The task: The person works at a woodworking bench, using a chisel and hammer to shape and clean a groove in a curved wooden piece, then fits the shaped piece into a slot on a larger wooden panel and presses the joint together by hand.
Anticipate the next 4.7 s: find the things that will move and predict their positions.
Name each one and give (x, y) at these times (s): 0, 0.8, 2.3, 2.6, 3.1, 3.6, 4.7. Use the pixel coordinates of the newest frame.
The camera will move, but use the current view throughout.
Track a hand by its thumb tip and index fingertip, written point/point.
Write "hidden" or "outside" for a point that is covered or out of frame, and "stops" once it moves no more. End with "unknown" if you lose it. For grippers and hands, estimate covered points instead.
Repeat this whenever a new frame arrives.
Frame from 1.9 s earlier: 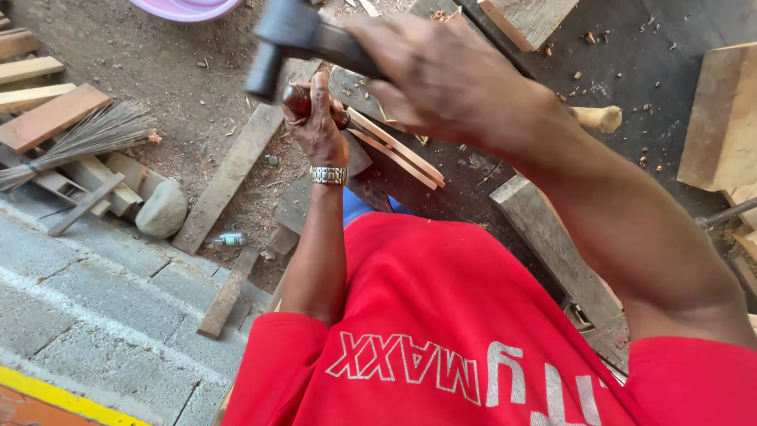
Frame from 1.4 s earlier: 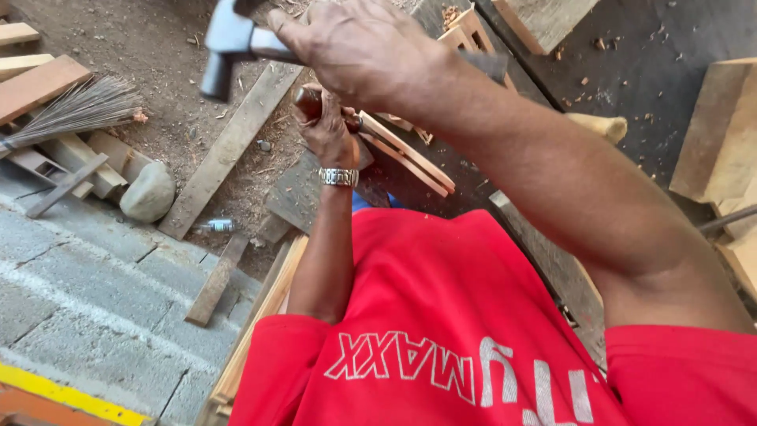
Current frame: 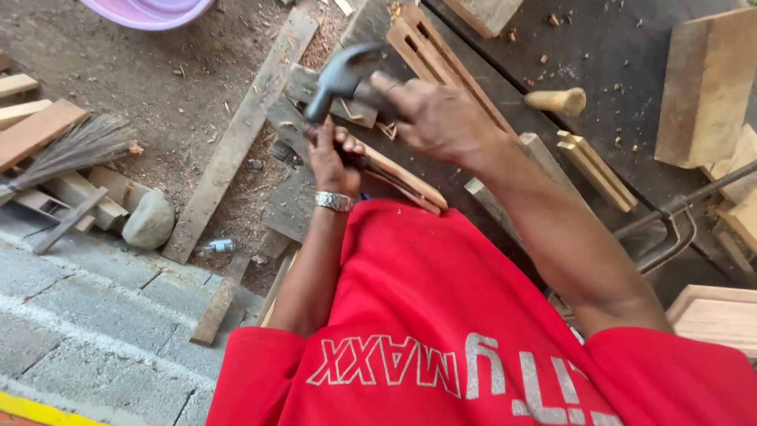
claw hammer: (373, 95) (568, 216) (578, 215) stops
chisel with dark red handle: (349, 154) (329, 192) (466, 229) (441, 232) (439, 245) (395, 221) (373, 254)
curved grooved wooden piece: (396, 178) (396, 178) (480, 215) (474, 213) (478, 206) (478, 206) (461, 206)
left hand: (325, 118)/(329, 129) (351, 185)/(343, 178) (472, 228)/(480, 205) (454, 238)/(450, 217) (438, 254)/(437, 248) (398, 223)/(382, 192) (445, 252)/(443, 244)
right hand: (407, 138)/(380, 91) (549, 227)/(571, 214) (517, 225)/(523, 206) (527, 225)/(532, 212) (529, 225)/(535, 213) (530, 239)/(538, 235) (507, 227)/(516, 225)

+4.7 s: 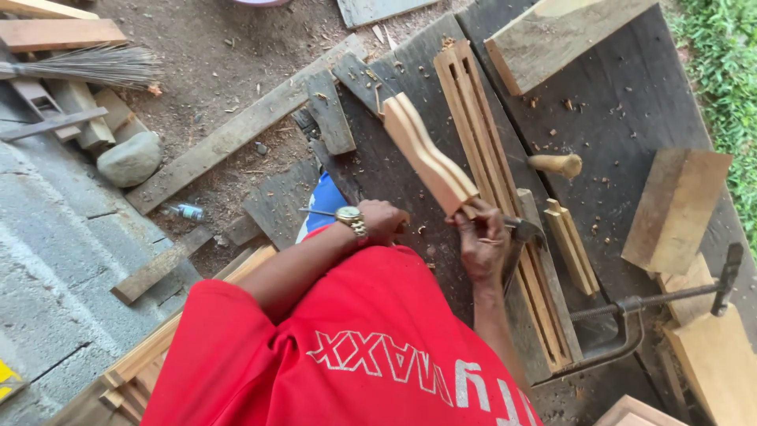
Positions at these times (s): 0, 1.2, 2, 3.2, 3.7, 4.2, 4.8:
chisel with dark red handle: (331, 214) (362, 241) (394, 222) (386, 211) (382, 211) stops
curved grooved wooden piece: (428, 157) (336, 116) stops
left hand: (398, 239)/(399, 232) (364, 244)/(362, 232) (392, 263)/(399, 244) (373, 195)/(382, 200) (376, 183)/(371, 183) (379, 177)/(374, 180) (378, 183)/(373, 186)
right hand: (461, 214)/(470, 216) (380, 229)/(373, 235) (400, 234)/(398, 222) (389, 234)/(394, 210) (389, 235)/(391, 210) (392, 244)/(394, 221) (388, 232)/(392, 210)

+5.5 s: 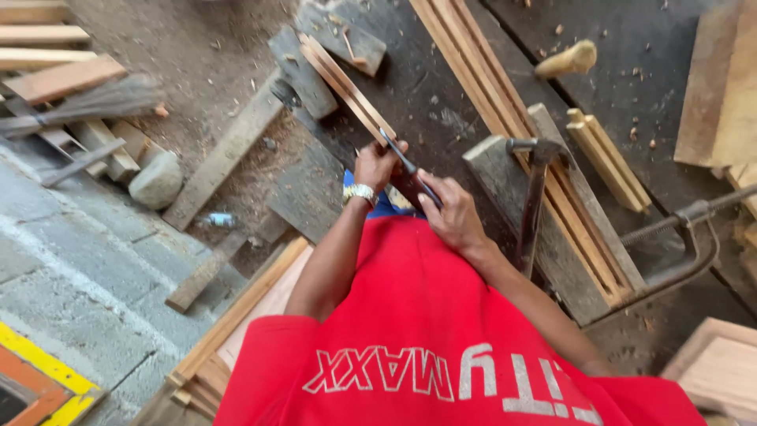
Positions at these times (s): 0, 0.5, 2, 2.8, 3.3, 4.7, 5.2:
claw hammer: (535, 195) (535, 195) (427, 222) (428, 235) (403, 216) (412, 221) (396, 203)
chisel with dark red handle: (410, 168) (413, 170) (399, 138) (388, 144) (387, 141) (374, 122) (375, 125)
left hand: (404, 143)/(399, 148) (402, 147)/(398, 152) (431, 176)/(427, 163) (416, 184)/(417, 166) (410, 168)/(416, 157) (398, 158)/(399, 144) (400, 166)/(403, 155)
right hand: (425, 200)/(424, 176) (426, 194)/(427, 173) (409, 225)/(419, 230) (411, 230)/(420, 234) (384, 227)/(399, 222) (395, 217)/(404, 219) (383, 222)/(397, 213)

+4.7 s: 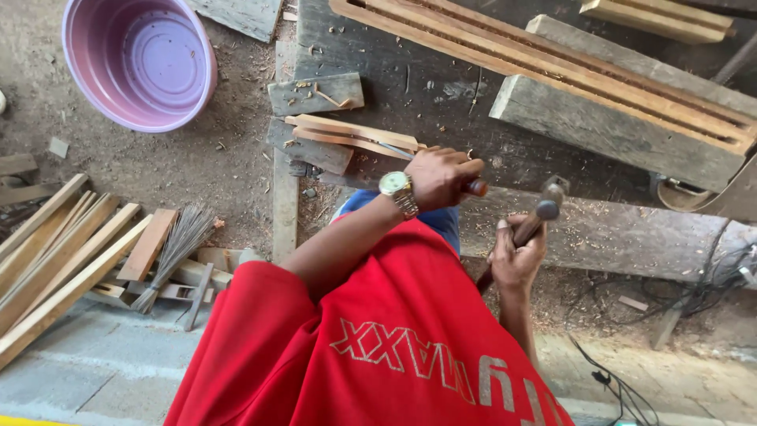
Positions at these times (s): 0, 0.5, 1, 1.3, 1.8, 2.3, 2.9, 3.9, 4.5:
claw hammer: (528, 230) (496, 214) (509, 216) (501, 216) (507, 215) (509, 211) (509, 207) (516, 202) (535, 199)
chisel with dark red handle: (435, 168) (432, 162) (438, 162) (439, 160) (396, 166) (447, 159) (449, 153) (428, 154) (436, 144)
left hand: (478, 184)/(471, 173) (478, 182)/(477, 173) (481, 181)/(472, 171) (485, 178)/(474, 169) (431, 155)/(412, 151) (480, 170)/(483, 159) (481, 165)/(481, 154) (471, 171)/(469, 162) (484, 191)/(477, 178)
right hand: (500, 222)/(510, 219) (487, 226)/(495, 211) (496, 212)/(500, 209) (492, 212)/(498, 206) (490, 216)/(498, 211) (496, 203)/(503, 197) (501, 208)/(505, 198) (495, 203)/(505, 195) (510, 196)/(523, 190)

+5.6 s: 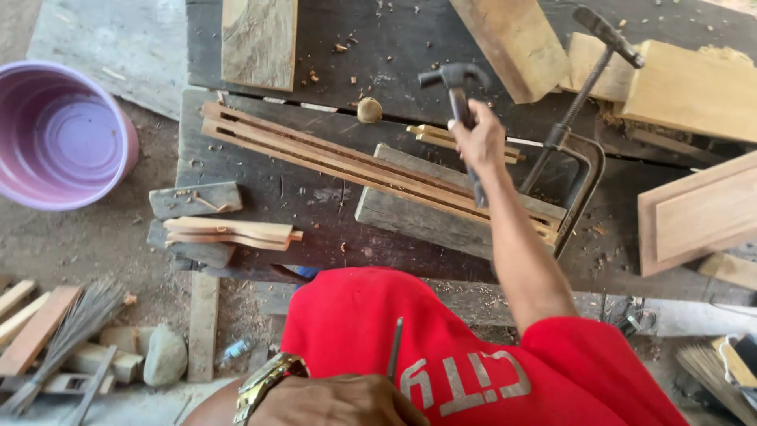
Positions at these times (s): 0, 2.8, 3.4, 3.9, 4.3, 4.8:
claw hammer: (464, 116) (490, 29) stops
chisel with dark red handle: (394, 361) (443, 71) stops
curved grooved wooden piece: (232, 233) (321, 207) (669, 294) (680, 312) (746, 301) outside
large raised wooden panel: (704, 213) (704, 213) (704, 213) (704, 213) (704, 213) outside
left hand: outside (335, 235)/(343, 226) (677, 328)/(666, 297) (719, 332)/(679, 298) outside/(747, 293) outside
right hand: (455, 124)/(468, 105) (462, 321)/(460, 319) (602, 382)/(595, 379) (648, 352)/(643, 346) (743, 306)/(735, 308) outside

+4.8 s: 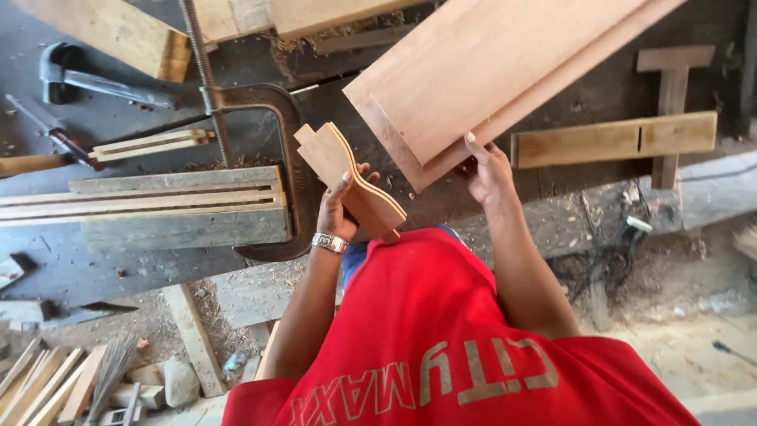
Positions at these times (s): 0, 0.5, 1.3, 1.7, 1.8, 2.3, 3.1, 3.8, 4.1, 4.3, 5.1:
curved grooved wooden piece: (350, 182) (347, 176) (335, 183) (315, 202) (319, 194) (338, 173) (349, 168) (349, 167) (349, 166) (349, 164) (335, 161)
large raised wooden panel: (503, 65) (527, 60) (544, 41) (538, 42) (536, 47) (524, 51) (531, 60) (526, 73) (522, 73) (520, 70) (514, 71)
left hand: (347, 175)/(357, 168) (345, 170)/(355, 163) (331, 202)/(324, 173) (319, 214)/(314, 209) (322, 204)/(294, 197) (342, 175)/(350, 160) (350, 167)/(349, 159) (351, 166)/(351, 161) (352, 164)/(353, 160) (353, 163)/(352, 160) (344, 164)/(337, 155)
right hand: (472, 136)/(473, 136) (469, 156)/(459, 147) (481, 151)/(475, 139) (485, 151)/(478, 138) (487, 152)/(480, 135) (476, 152)/(468, 140) (473, 156)/(461, 144) (474, 157)/(464, 148) (473, 157)/(462, 149) (470, 154)/(463, 145) (454, 177)/(446, 175)

